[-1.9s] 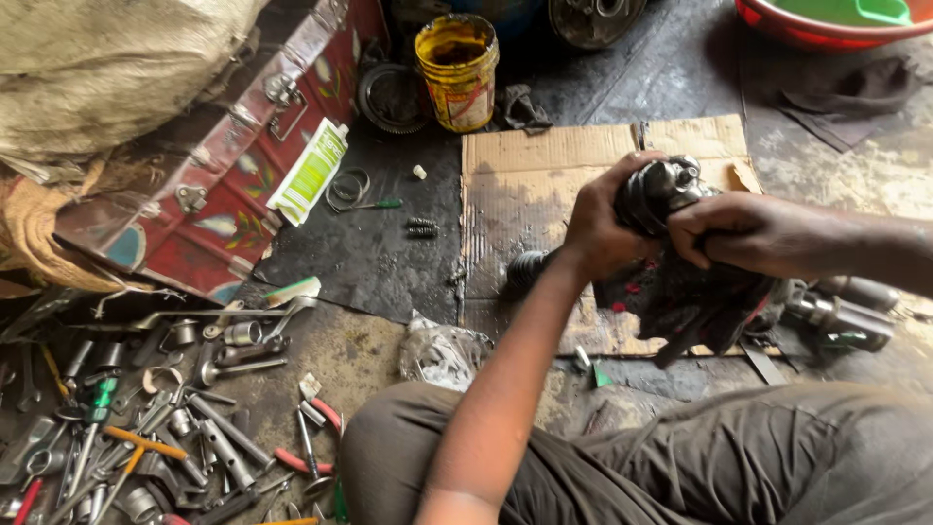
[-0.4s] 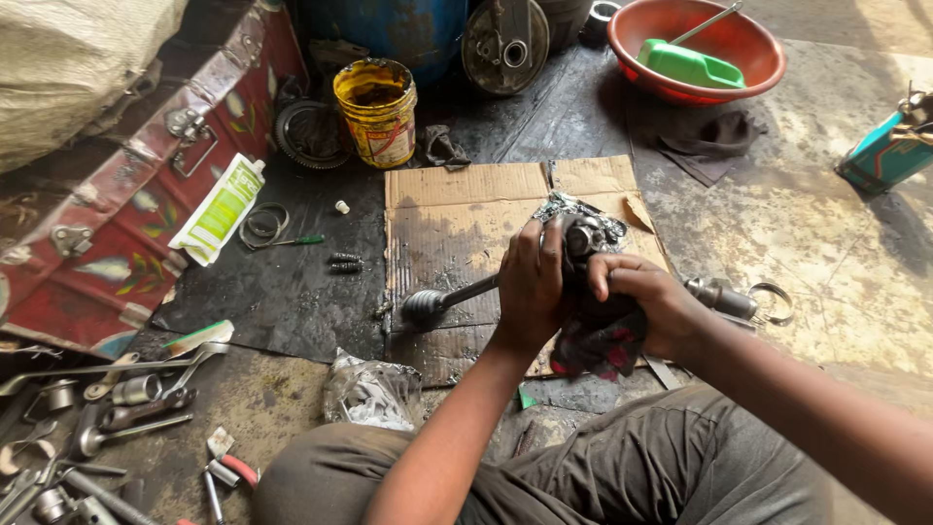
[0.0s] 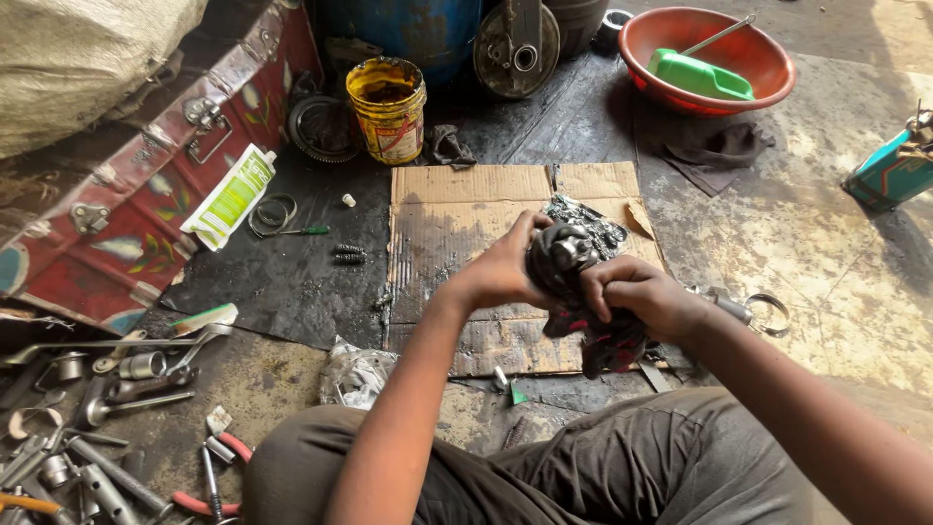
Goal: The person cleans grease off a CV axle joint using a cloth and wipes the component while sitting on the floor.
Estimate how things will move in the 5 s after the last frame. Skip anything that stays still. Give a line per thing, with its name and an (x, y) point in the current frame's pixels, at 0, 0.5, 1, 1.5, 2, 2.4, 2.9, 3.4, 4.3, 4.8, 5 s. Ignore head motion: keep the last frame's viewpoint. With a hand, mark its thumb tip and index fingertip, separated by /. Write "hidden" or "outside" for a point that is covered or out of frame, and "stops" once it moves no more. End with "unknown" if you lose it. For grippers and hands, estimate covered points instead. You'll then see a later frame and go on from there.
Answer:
CV axle with tripod joint: (563, 257) (567, 271) (559, 263) (561, 263) (560, 258) (557, 252) (561, 249) (557, 247) (477, 214) (488, 228) (506, 244)
black cloth with pink spots: (604, 330) (615, 351) (576, 333) (616, 351) (655, 336) (616, 307) (589, 297) (568, 307) (501, 286) (561, 222) (552, 140)
left hand: (560, 310)/(551, 215) (591, 284)/(549, 231) (577, 271)/(542, 223) (590, 283)/(544, 219) (584, 293)/(548, 205) (583, 286)/(556, 203) (577, 286)/(560, 209) (572, 301)/(544, 181) (514, 231)/(491, 181) (517, 254)/(493, 170) (543, 267)/(498, 155)
right hand: (600, 303)/(609, 316) (602, 305)/(611, 317) (594, 294)/(600, 297) (619, 316)/(602, 322) (712, 317)/(702, 319) (653, 334)/(641, 335) (611, 259)/(604, 238) (594, 258)/(597, 233) (526, 247)/(536, 206) (562, 184)/(558, 175) (589, 64)/(584, 58)

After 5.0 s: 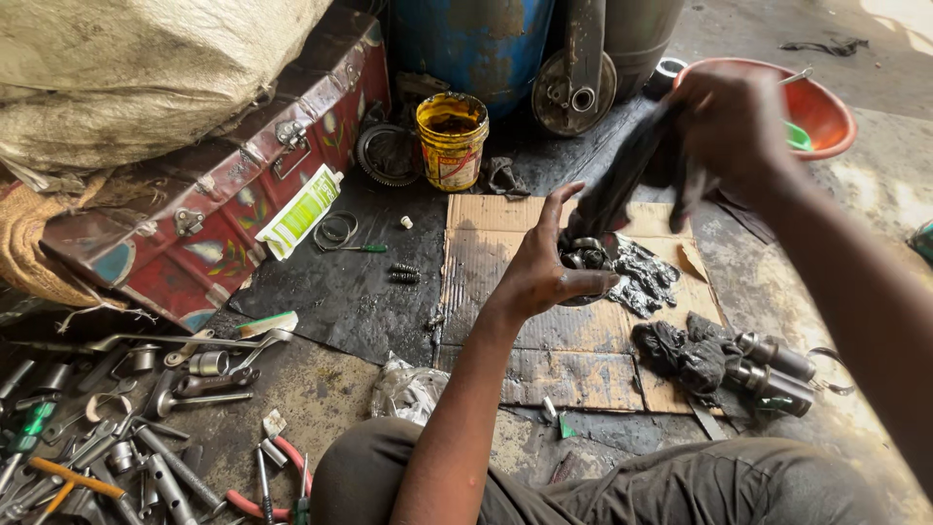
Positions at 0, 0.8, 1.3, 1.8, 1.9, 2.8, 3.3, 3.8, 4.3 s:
CV axle with tripod joint: (583, 262) (550, 251) (555, 251) (556, 250) (558, 249) (566, 243) (577, 252) (581, 234) (543, 243)
black cloth with pink spots: (630, 169) (614, 310) (571, 337) (597, 336) (600, 311) (629, 345) (573, 346) (614, 333) (547, 313)
left hand: (620, 287)/(582, 179) (577, 264)/(548, 176) (581, 264)/(555, 183) (581, 270)/(585, 221) (581, 268)/(586, 227) (602, 249)/(568, 223) (570, 278)/(575, 213) (592, 253)/(569, 229) (555, 291)/(550, 210)
right hand: (674, 102)/(671, 97) (644, 292)/(641, 274) (613, 357)/(612, 351) (588, 308)/(587, 302) (610, 280)/(610, 274) (611, 325)/(611, 331) (628, 316)/(618, 323) (608, 298)/(592, 309) (587, 293)/(585, 305)

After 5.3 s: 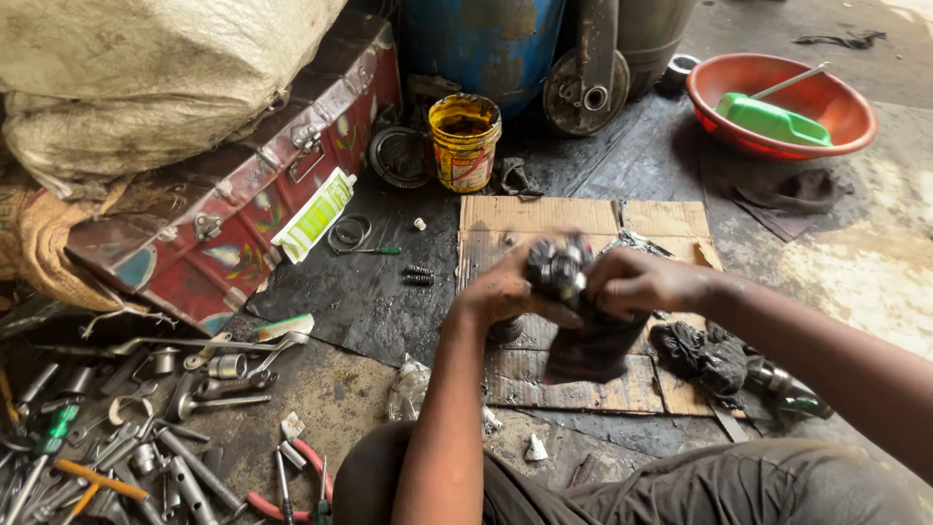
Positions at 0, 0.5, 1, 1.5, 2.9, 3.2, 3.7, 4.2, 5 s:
CV axle with tripod joint: (557, 270) (544, 244) (541, 243) (515, 233) (523, 237) (543, 248) (529, 242) (526, 244) (551, 217)
black cloth with pink spots: (595, 338) (557, 335) (561, 318) (535, 305) (577, 246) (586, 249) (581, 269) stops
small metal roller ring: hidden hidden (406, 247) (406, 247) (406, 247) (406, 247) (406, 247) (406, 247) (527, 223)
left hand: (575, 317)/(576, 236) (580, 282)/(561, 234) (577, 268)/(550, 224) (548, 267)/(528, 214) (554, 271)/(538, 212) (565, 287)/(552, 215) (561, 282)/(534, 197) (549, 294)/(548, 234) (584, 253)/(552, 194)
right hand: (613, 294)/(604, 310) (604, 291)/(599, 310) (594, 256)/(593, 276) (593, 254)/(585, 263) (619, 235)/(610, 213) (626, 209)/(619, 176) (611, 318)/(605, 316) (474, 263)/(455, 251) (585, 229)/(584, 212)

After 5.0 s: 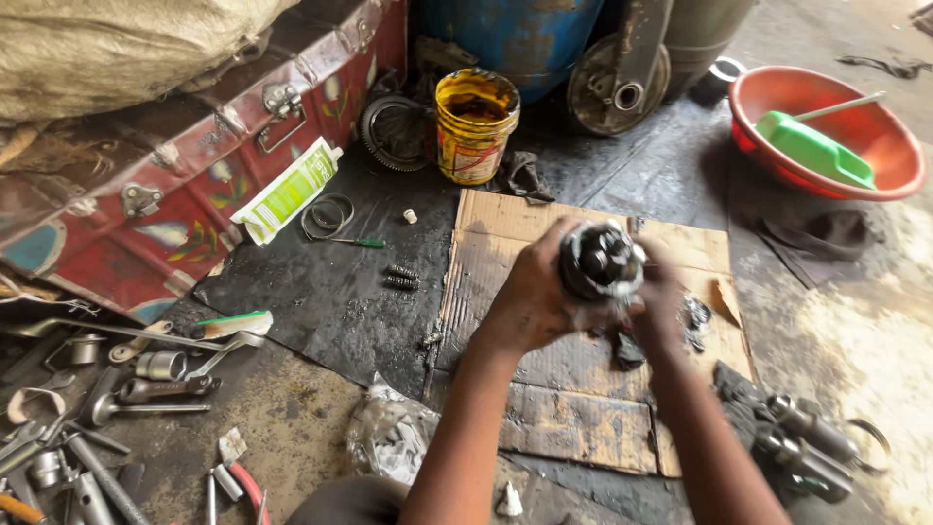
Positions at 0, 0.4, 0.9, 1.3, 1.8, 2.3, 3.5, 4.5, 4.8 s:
CV axle with tripod joint: (599, 262) (627, 271) (629, 267) (630, 263) (634, 267) (630, 286) (635, 304) (638, 314) (621, 296)
black cloth with pink spots: (627, 347) (627, 347) (627, 347) (627, 347) (627, 347) (637, 352) (664, 340) (677, 346) (682, 367)
small metal roller ring: (567, 264) (648, 261) (644, 267) (645, 264) (657, 258) hidden hidden hidden hidden
left hand: (636, 320)/(604, 232) (663, 309)/(619, 233) (646, 289)/(620, 230) (651, 283)/(614, 225) (669, 298)/(626, 232) (670, 322)/(624, 249) (634, 360)/(646, 286) (658, 358)/(635, 286) (645, 330)/(608, 261)
right hand: (626, 263)/(628, 243) (654, 289)/(659, 269) (647, 282)/(655, 280) (654, 278)/(656, 275) (673, 281)/(669, 264) (640, 326)/(647, 302) (680, 314)/(647, 300) (653, 344)/(637, 336) (641, 340)/(635, 349)

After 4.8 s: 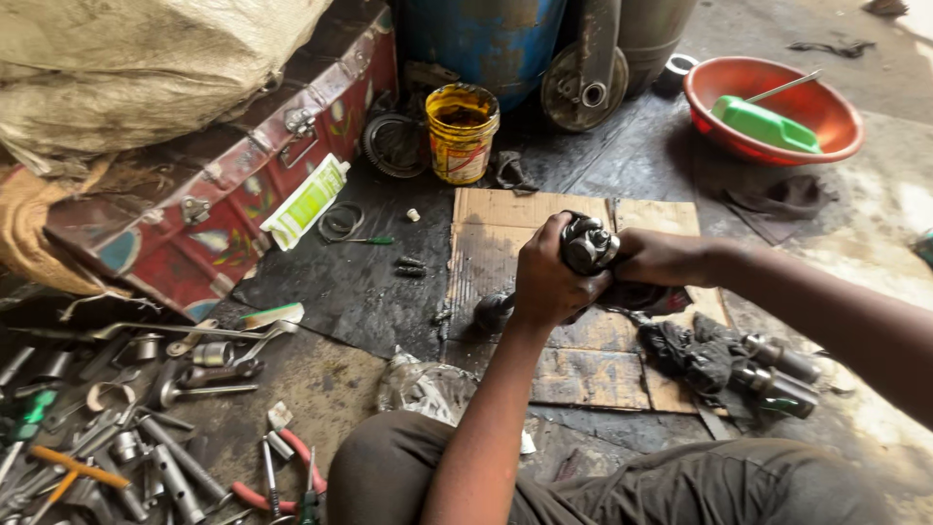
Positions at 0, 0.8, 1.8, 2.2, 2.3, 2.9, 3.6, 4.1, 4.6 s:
CV axle with tripod joint: (586, 245) (550, 234) (543, 230) (553, 233) (555, 233) (556, 231) (538, 237) (525, 224) (521, 227)
black cloth with pink spots: (641, 296) (607, 273) (581, 344) (570, 348) stops
left hand: (608, 270)/(572, 219) (580, 249)/(548, 205) (577, 249)/(546, 207) (586, 250)/(553, 206) (582, 247)/(553, 205) (587, 248)/(550, 202) (568, 243)/(523, 207) (512, 238)/(502, 198) (514, 231)/(502, 208)
right hand: (608, 284)/(605, 292) (605, 255)/(580, 239) (606, 326)/(604, 327) (581, 258)/(612, 199) (547, 254)/(573, 184) (539, 243)/(560, 195) (530, 248)/(530, 196) (537, 241)/(540, 176) (532, 239)/(521, 198)

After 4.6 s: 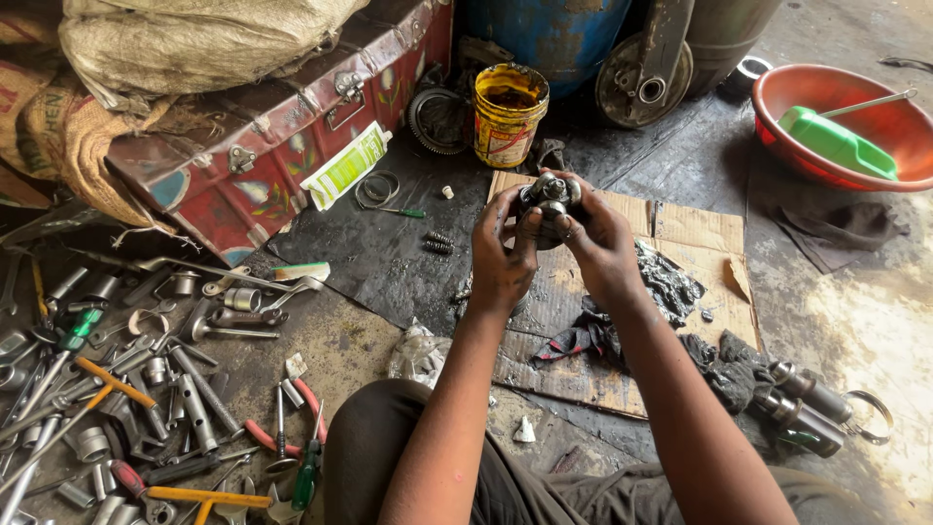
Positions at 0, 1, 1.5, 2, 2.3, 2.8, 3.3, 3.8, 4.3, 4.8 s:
CV axle with tripod joint: (548, 206) (541, 209) (521, 224) (514, 219) (526, 216) (552, 203) (533, 207) (534, 207) (540, 207) (545, 214)
left hand: (539, 207)/(532, 184) (526, 217)/(536, 186) (492, 212)/(514, 201) (463, 208)/(506, 193) (478, 205)/(518, 189) (510, 204)/(534, 180) (494, 215)/(511, 183) (511, 209)/(518, 181) (530, 214)/(524, 191) (507, 207)/(539, 200)
right hand: (557, 218)/(553, 176) (543, 233)/(564, 170) (526, 238)/(539, 189) (517, 249)/(534, 174) (531, 241)/(549, 170) (553, 226)/(567, 164) (544, 237)/(554, 171) (553, 230)/(547, 181) (538, 215)/(534, 201) (553, 210)/(547, 185)

